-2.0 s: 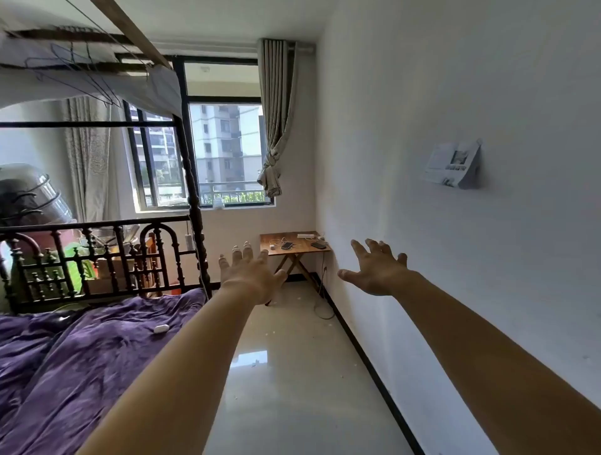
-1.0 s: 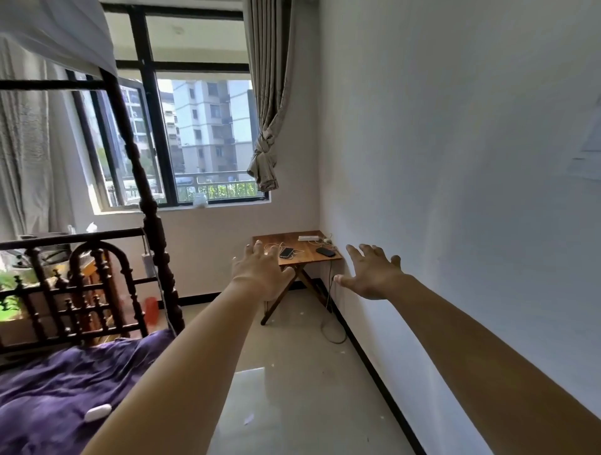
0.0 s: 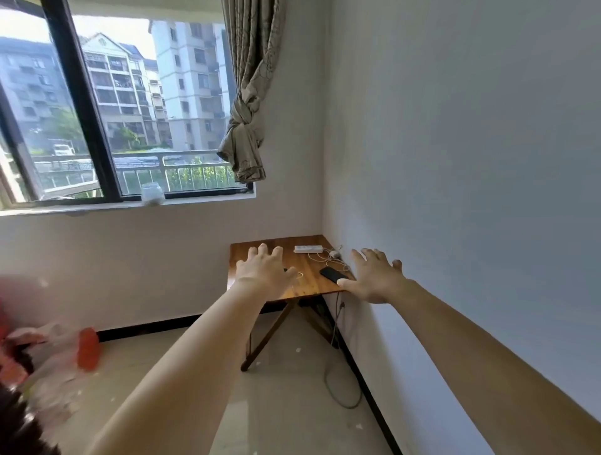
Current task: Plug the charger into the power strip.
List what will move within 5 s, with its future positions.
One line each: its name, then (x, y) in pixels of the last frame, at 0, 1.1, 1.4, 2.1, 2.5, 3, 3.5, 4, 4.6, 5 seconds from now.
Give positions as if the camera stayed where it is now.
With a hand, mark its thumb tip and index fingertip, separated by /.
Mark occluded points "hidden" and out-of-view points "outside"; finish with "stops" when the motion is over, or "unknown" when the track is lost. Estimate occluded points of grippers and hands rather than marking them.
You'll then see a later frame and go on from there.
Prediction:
small white charger: (334, 254) (334, 254) (334, 254) (333, 250) (329, 249) (323, 246) (316, 245) stops
white charging cable: (322, 259) (322, 259) (322, 259) (322, 259) (322, 259) (326, 247) stops
left hand: (294, 267)/(279, 244) (307, 216)/(300, 211) (305, 223)/(301, 220) (302, 256)/(299, 254) (304, 261)/(299, 256) (310, 249)/(308, 246) (304, 244)/(305, 245) stops
right hand: (339, 278)/(351, 246) (325, 223)/(330, 212) (321, 227)/(326, 221) (325, 246)/(327, 246) (331, 251)/(333, 251) (317, 242)/(321, 237) (314, 237)/(316, 240) (316, 240)/(317, 242) (312, 240)/(315, 241) (310, 239)/(314, 242)

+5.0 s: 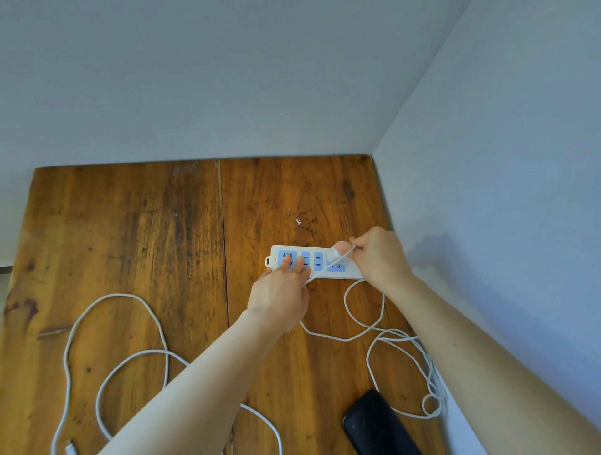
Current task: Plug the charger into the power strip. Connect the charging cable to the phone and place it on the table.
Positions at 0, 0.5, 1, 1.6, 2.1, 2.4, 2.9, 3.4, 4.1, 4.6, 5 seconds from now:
small white charger: (339, 250) (343, 271) (341, 255) stops
white charging cable: (383, 333) (380, 357) (399, 344) (395, 346) (426, 391) (431, 390) (442, 394) outside outside outside outside
black phone: (377, 427) (377, 427) (377, 427) (377, 427) (377, 427) (377, 425) (381, 426) outside outside outside outside
left hand: (304, 279)/(308, 253) (308, 300)/(313, 271) (325, 338)/(310, 286) (339, 437)/(337, 385) outside/(324, 414) outside/(338, 441) outside/(375, 454) outside outside outside outside
right hand: (337, 244)/(349, 241) (338, 274)/(353, 267) (395, 300)/(392, 289) (420, 345)/(427, 333) (449, 414)/(446, 443) outside outside outside outside outside outside

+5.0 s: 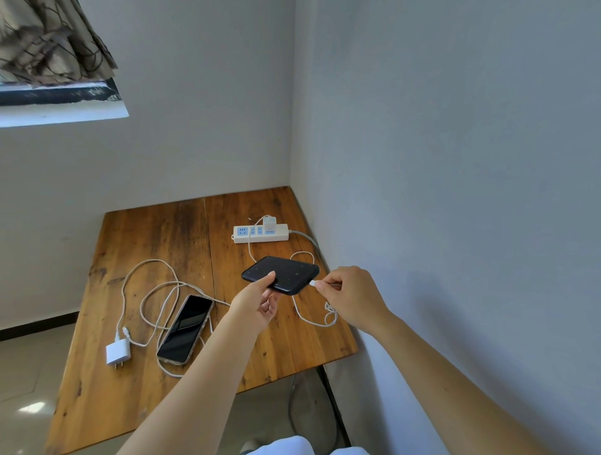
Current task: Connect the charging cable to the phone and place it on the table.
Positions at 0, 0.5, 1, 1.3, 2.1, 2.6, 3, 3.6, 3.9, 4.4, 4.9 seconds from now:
black phone: (281, 274) (283, 273) (286, 273) (289, 272) (288, 268) (293, 269) (292, 268) (290, 265) stops
left hand: (279, 275)/(271, 284) (281, 276)/(274, 282) (283, 276)/(276, 281) (285, 275)/(279, 281) (286, 272)/(278, 276) (284, 271)/(282, 270) (281, 269)/(279, 270) (280, 265)/(277, 266) stops
right hand: (315, 280)/(316, 288) (319, 280)/(323, 292) (319, 280)/(320, 286) (317, 278)/(320, 288) (318, 282)/(321, 292) (325, 283)/(320, 281) (325, 284)/(320, 281) (315, 292)/(316, 278) stops

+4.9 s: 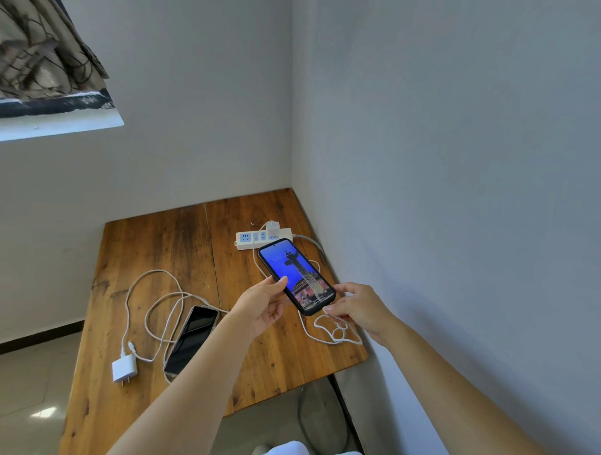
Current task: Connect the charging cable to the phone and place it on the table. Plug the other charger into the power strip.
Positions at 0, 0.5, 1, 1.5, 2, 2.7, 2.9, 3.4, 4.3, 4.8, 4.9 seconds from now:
white charging cable: (333, 328) (330, 323) (322, 286) (327, 291) (289, 266) stops
black phone: (297, 276) (281, 268) (289, 298) (292, 306) stops
large white charger: (124, 368) (124, 368) (124, 368) (124, 368) (124, 368) (119, 369) (118, 368) (173, 288) (246, 227) stops
white charging cable: (178, 297) (178, 297) (178, 297) (178, 297) (178, 297) (178, 297) (178, 297) (210, 312) (189, 303) (189, 298) (189, 297)
left hand: (287, 280)/(284, 276) (273, 271)/(270, 268) (279, 294)/(273, 292) (284, 306)/(275, 309) (197, 336)/(198, 328) (120, 433)/(106, 405) (112, 435)/(110, 404) (167, 287)/(165, 280) (236, 250)/(235, 234) (236, 257)/(236, 235) (235, 256)/(236, 235)
right hand: (323, 307)/(326, 288) (323, 313)/(325, 299) (336, 308)/(335, 309) (321, 335)/(315, 321) (241, 340)/(240, 334) (109, 377)/(129, 349) (107, 379)/(126, 349) (176, 302)/(168, 289) (242, 221)/(249, 222) (234, 222)/(247, 222) (233, 222)/(246, 220)

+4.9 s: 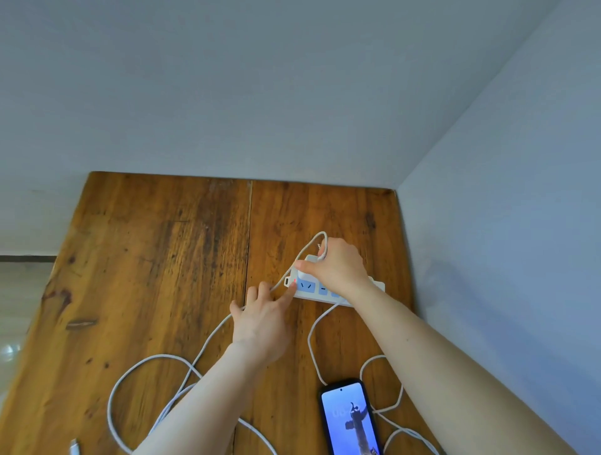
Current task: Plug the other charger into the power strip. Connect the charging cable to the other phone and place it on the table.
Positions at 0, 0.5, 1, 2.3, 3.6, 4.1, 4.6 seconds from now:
white charging cable: (191, 369) (191, 368) (190, 367) (177, 391) (180, 395) (183, 410) outside
left hand: (281, 313)/(291, 273) (277, 314)/(290, 275) (278, 320)/(291, 275) outside/(153, 452) outside outside outside
right hand: (295, 257)/(317, 254) (292, 273)/(309, 265) (294, 270)/(314, 261) outside outside outside outside

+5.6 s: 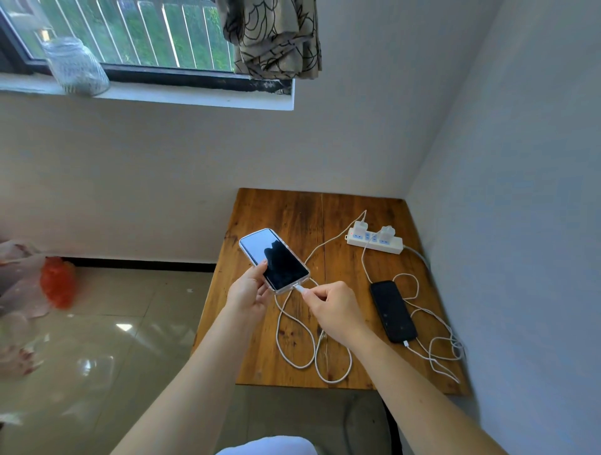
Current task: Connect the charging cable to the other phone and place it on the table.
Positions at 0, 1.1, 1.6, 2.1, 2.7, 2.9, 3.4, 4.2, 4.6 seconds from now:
phone in clear case: (274, 260) (278, 252) (283, 254) (284, 253) (285, 252) (284, 253) (287, 255) stops
left hand: (269, 264)/(268, 267) (271, 259)/(271, 257) (271, 262)/(275, 257) (272, 262)/(275, 257) (272, 263)/(275, 257) (273, 262)/(275, 256) (274, 265)/(276, 259) stops

